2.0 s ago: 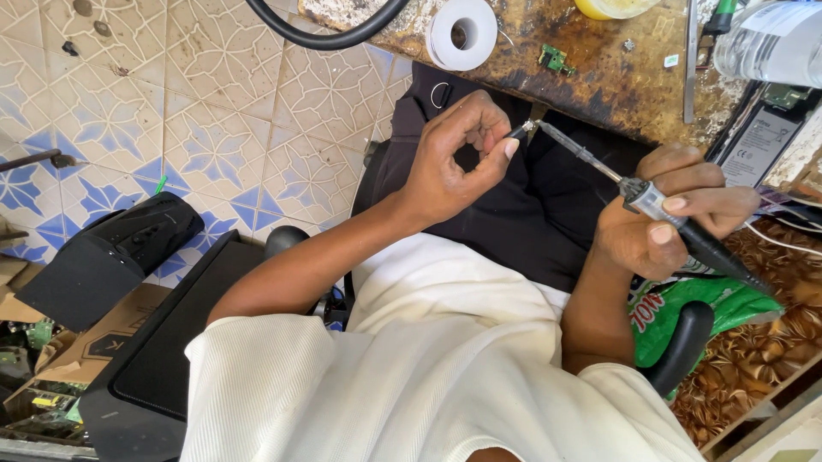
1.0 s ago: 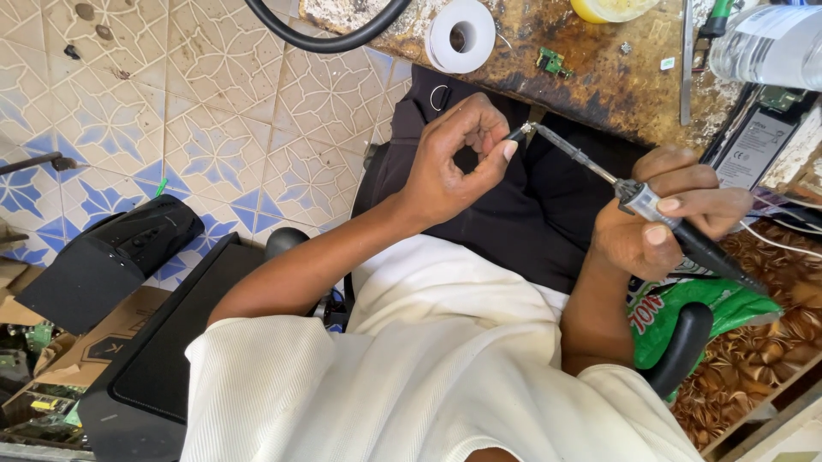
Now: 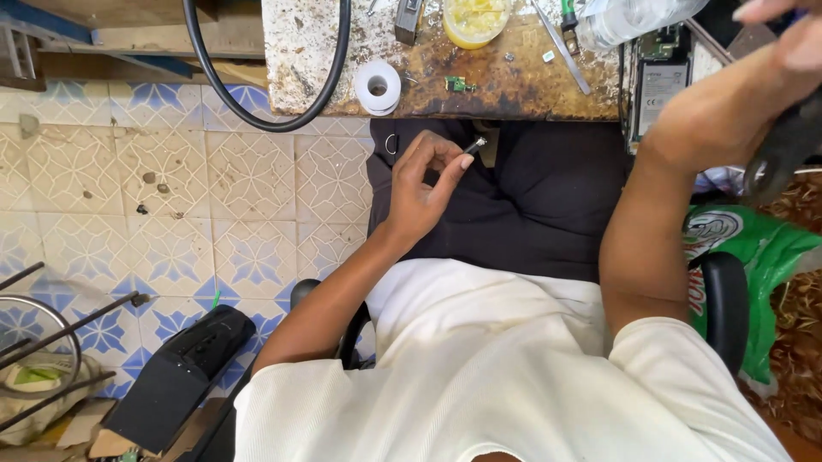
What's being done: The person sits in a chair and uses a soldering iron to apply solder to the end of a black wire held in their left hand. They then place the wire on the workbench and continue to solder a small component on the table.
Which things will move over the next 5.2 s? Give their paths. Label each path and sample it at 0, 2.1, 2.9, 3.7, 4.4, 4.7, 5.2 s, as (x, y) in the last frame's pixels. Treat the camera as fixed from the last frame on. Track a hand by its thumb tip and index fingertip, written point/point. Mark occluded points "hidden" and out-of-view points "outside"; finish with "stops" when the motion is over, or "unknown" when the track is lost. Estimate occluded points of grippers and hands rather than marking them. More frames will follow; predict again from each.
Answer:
soldering iron: (790, 139) (485, 41) (490, 39) (536, 90) (519, 93) (517, 93) (511, 106)
short black wire with metal connector: (474, 148) (480, 152) (486, 156) (465, 119) (470, 122) stops
small green circuit board: (456, 85) (458, 99) (468, 98) stops
grey rectangular metal block: (408, 18) (444, 47) (448, 77) stops
left hand: (466, 157)/(461, 165) (477, 162)/(457, 168) (480, 166)/(465, 165) (466, 135)/(453, 138) (474, 136)/(460, 143) stops
right hand: (813, 60)/(752, 45) (453, 71)/(465, 1) (453, 101)/(467, 51) (499, 122)/(512, 103) (491, 119)/(497, 107) (488, 119)/(494, 108) (490, 128)/(490, 122)

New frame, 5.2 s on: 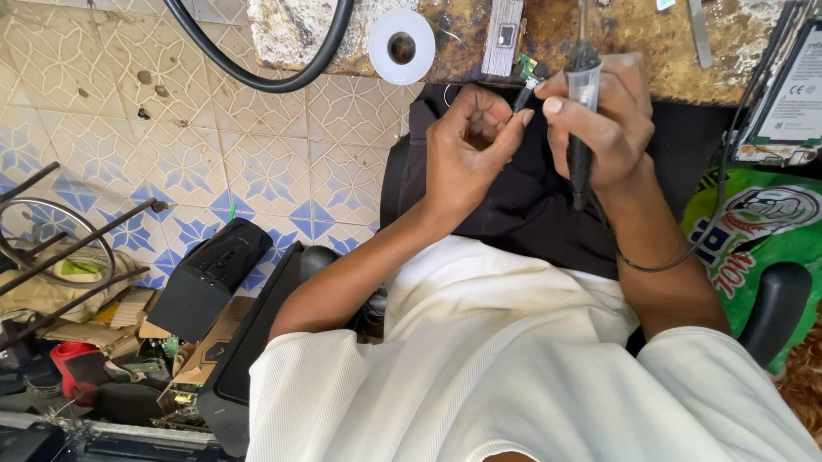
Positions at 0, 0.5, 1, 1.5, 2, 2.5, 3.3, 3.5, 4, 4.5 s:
soldering iron: (583, 85) (564, 99) (575, 105) (679, 136) (632, 100) (526, 33) (580, 46) (566, 43) (667, 99) (672, 134)
grey rectangular metal block: (502, 37) (502, 37) (502, 37) (502, 37) (502, 37) (493, 63) (523, 70) (520, 64) (531, 57) (531, 57)
left hand: (526, 114)/(505, 128) (518, 114)/(506, 116) (520, 107)/(527, 119) (525, 99)/(523, 139) (528, 100)/(518, 148) (515, 109)/(520, 144) (521, 110)/(536, 141) (522, 111)/(532, 147) (532, 108)/(534, 147) (534, 106)/(539, 143)
right hand: (547, 108)/(549, 107) (534, 111)/(535, 116) (548, 139)/(552, 123) (657, 176)/(680, 141) (594, 130)/(596, 119) (479, 66)/(489, 46) (502, 89)/(530, 72) (502, 76)/(524, 67) (589, 152)/(616, 126) (609, 210)/(652, 163)

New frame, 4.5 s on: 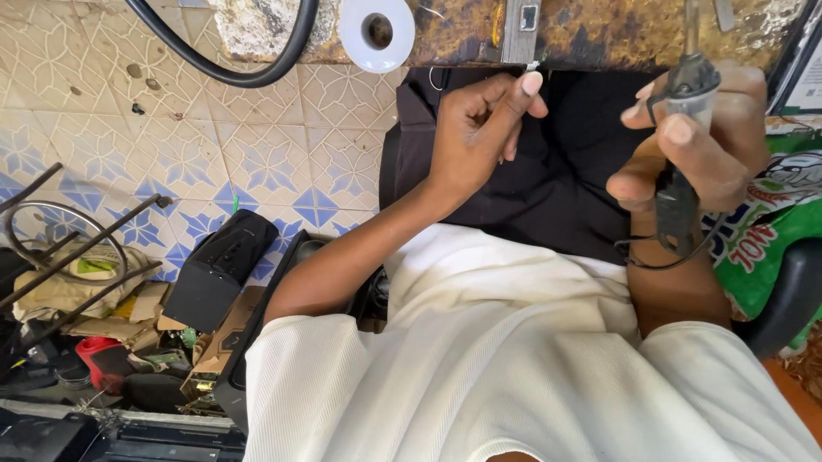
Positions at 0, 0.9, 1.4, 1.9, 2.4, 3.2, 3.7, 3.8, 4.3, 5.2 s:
soldering iron: (688, 110) (763, 126) (713, 136) (687, 133) (682, 134) (664, 149) (684, 150) (688, 150) (726, 112) (688, 82)
left hand: (531, 87)/(540, 126) (538, 79)/(520, 139) (538, 77)/(517, 138) (538, 79)/(514, 138) (537, 78)/(514, 138) (538, 79)/(515, 138) (536, 79)/(514, 138) (537, 79)/(516, 137) (524, 83)/(523, 134) (522, 83)/(514, 141)
right hand: (617, 195)/(664, 146) (738, 170)/(740, 134) (743, 162)/(745, 134) (714, 155)/(725, 135) (704, 157)/(725, 137) (677, 172)/(699, 150) (707, 178)/(722, 155) (710, 177)/(726, 155) (776, 113)/(760, 119) (735, 70)/(784, 76)

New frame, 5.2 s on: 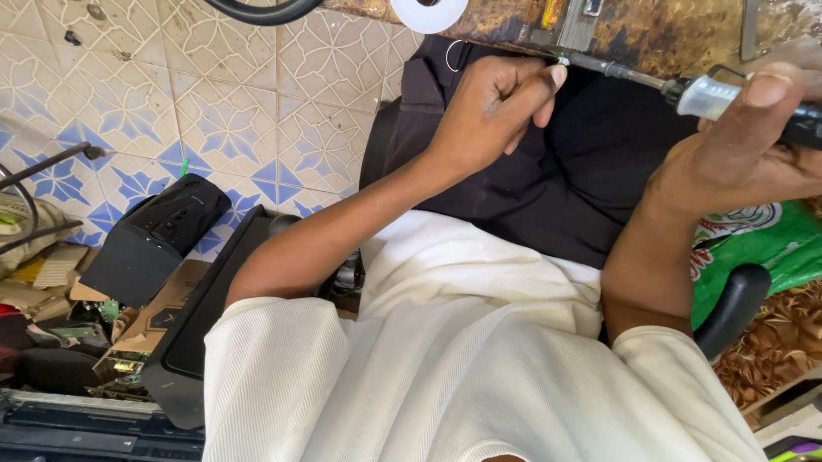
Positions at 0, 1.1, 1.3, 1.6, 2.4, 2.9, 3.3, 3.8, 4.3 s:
soldering iron: (709, 99) (709, 103) (783, 122) (768, 152) (624, 121) (709, 151) (700, 192) (669, 168) (667, 167)
right hand: (758, 92)/(797, 106) (758, 102)/(790, 109) outside/(808, 180) (815, 170)/(758, 174) (630, 154)/(661, 127) (737, 184)/(749, 162) (698, 203)/(707, 214) (666, 192)/(674, 179) (661, 188)/(669, 173)

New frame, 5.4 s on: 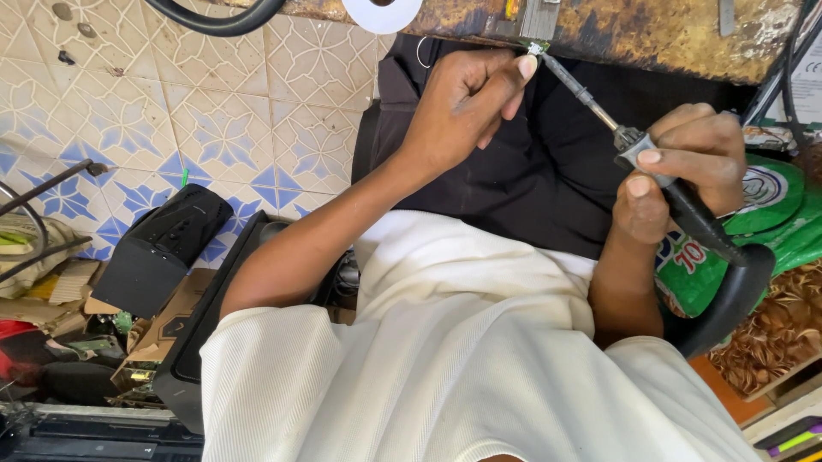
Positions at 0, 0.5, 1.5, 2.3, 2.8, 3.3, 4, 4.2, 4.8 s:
soldering iron: (642, 154) (641, 154) (637, 158) (657, 166) (773, 145) (710, 109) (697, 93) (697, 93) (687, 98)
short black wire with metal connector: (533, 53) (533, 52) (532, 53) (530, 53) (521, 58) stops
left hand: (530, 61)/(502, 122) (531, 62)/(502, 124) (529, 62)/(501, 121) (527, 63)/(501, 123) (517, 67)/(493, 123) (508, 73)/(498, 120) (514, 68)/(497, 119) stops
right hand: (640, 175)/(648, 162) (639, 179)/(648, 163) (634, 181)/(643, 165) (653, 189)/(672, 172) (797, 184)/(775, 173) (726, 159)/(747, 110) (708, 128)/(731, 86) (707, 133)/(728, 88) (706, 129)/(718, 102)

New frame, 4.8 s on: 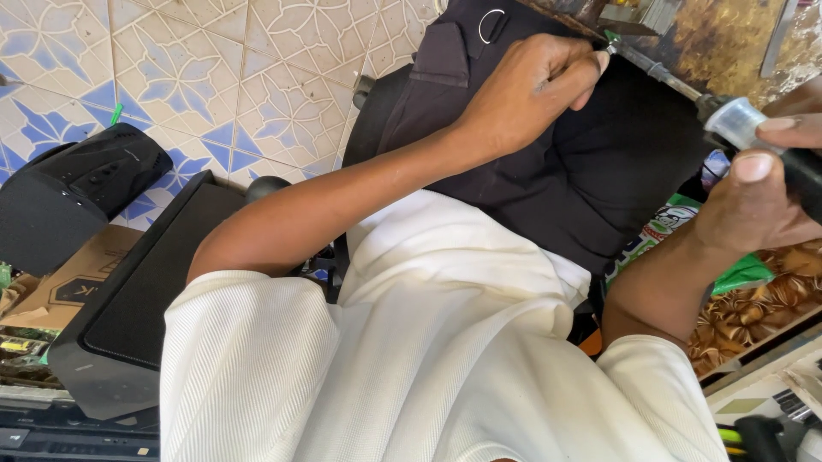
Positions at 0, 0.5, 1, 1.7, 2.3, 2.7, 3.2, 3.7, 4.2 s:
right hand: (759, 154)/(757, 135) (748, 160)/(760, 129) (749, 155)/(756, 133) (740, 164)/(752, 130) (754, 159)/(761, 130) (745, 157)/(757, 128) (754, 156)/(763, 124) (746, 162)/(760, 126) (757, 152)/(765, 128)

